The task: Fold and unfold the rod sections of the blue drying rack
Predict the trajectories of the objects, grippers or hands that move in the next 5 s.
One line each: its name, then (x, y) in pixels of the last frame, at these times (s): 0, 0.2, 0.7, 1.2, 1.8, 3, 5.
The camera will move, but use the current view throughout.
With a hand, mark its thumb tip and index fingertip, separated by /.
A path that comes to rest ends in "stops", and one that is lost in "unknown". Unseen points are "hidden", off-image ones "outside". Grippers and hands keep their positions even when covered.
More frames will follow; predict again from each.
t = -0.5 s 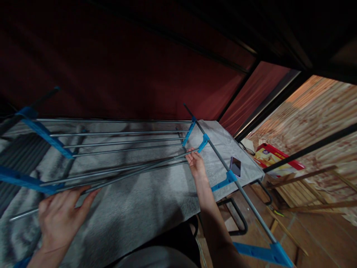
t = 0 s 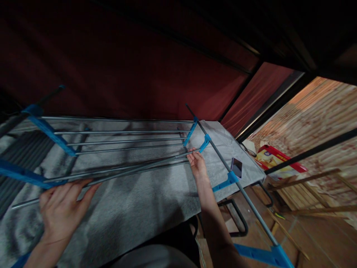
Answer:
gray metal rod: (134, 170) (133, 170) (136, 175) (145, 189) (147, 190) (143, 189) (137, 188)
left hand: (96, 184)/(90, 182) (97, 182)/(91, 181) (95, 193)/(95, 190) (100, 207)/(110, 199) (107, 206)/(114, 201) (101, 206)/(110, 196) (95, 204)/(103, 196)
right hand: (192, 152)/(195, 151) (192, 152)/(196, 152) (191, 159)/(194, 159) (183, 179)/(185, 176) unknown

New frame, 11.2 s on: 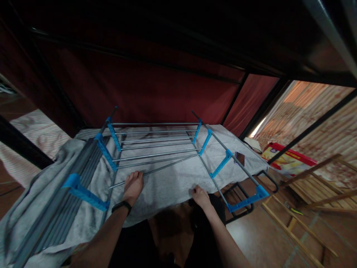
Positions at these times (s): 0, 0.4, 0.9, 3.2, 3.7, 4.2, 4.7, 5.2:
right hand: (189, 190)/(190, 190) (192, 190)/(196, 196) (197, 189)/(197, 190) unknown

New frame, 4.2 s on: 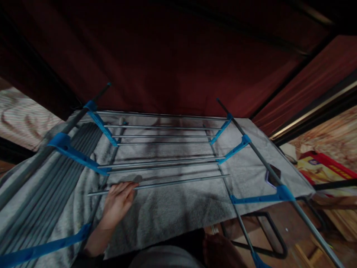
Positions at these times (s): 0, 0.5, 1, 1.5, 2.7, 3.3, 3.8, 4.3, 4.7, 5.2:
gray metal rod: (166, 184) (167, 183) (168, 185) (170, 187) (172, 180) (165, 176) (163, 177) (173, 180) (177, 182) (178, 183)
left hand: (133, 190)/(139, 186) (134, 192)/(140, 188) (137, 194)/(143, 189) (136, 191)/(142, 188) (137, 185)/(146, 181) (131, 185)/(133, 181) (136, 185)/(141, 179) (153, 187)/(163, 181) (161, 188)/(170, 183) (163, 189)/(172, 183)
right hand: (210, 235)/(208, 237) (178, 244)/(170, 229) (171, 243)/(164, 223) (215, 189)/(214, 185) (211, 174)/(210, 171) (214, 164)/(215, 167) (211, 165)/(213, 168) (204, 176)/(205, 174) unknown

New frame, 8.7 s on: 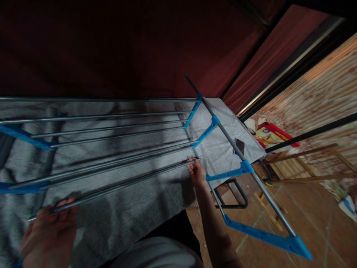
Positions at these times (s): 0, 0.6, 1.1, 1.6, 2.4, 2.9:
gray metal rod: (139, 179) (138, 179) (138, 178) (126, 183) (142, 181) (146, 179)
right hand: (194, 161)/(194, 160) (193, 161)/(194, 159) (186, 164)/(188, 162) (181, 166)/(183, 165) (179, 169)/(181, 167) (178, 169)/(180, 166)

